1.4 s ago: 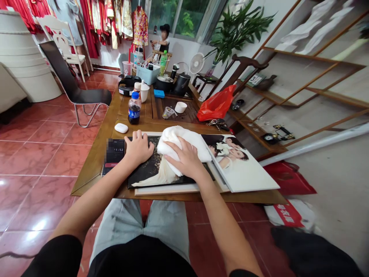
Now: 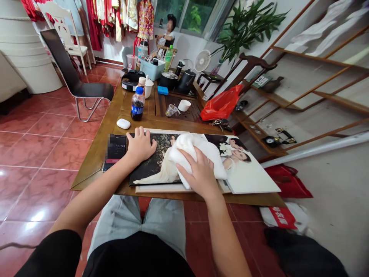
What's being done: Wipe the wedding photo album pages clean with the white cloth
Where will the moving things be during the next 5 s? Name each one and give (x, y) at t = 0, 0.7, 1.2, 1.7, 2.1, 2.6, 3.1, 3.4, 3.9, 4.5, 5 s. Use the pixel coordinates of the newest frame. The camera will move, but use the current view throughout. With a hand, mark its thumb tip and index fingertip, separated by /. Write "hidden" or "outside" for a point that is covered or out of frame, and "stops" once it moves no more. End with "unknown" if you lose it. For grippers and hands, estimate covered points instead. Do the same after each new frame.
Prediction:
white cloth: (197, 156) (196, 149) (198, 157) (197, 156) (196, 155) (195, 154) (196, 150) (199, 151) (194, 164) (189, 165) (194, 165)
right hand: (178, 164)/(178, 150) (175, 153)/(178, 141) (174, 163)/(177, 148) (173, 159)/(177, 144) (172, 162)/(175, 147) (173, 161)/(174, 146) (175, 157)/(176, 143) (178, 157)/(179, 143) (170, 178)/(168, 161) (165, 179)/(165, 162) (169, 175)/(170, 159)

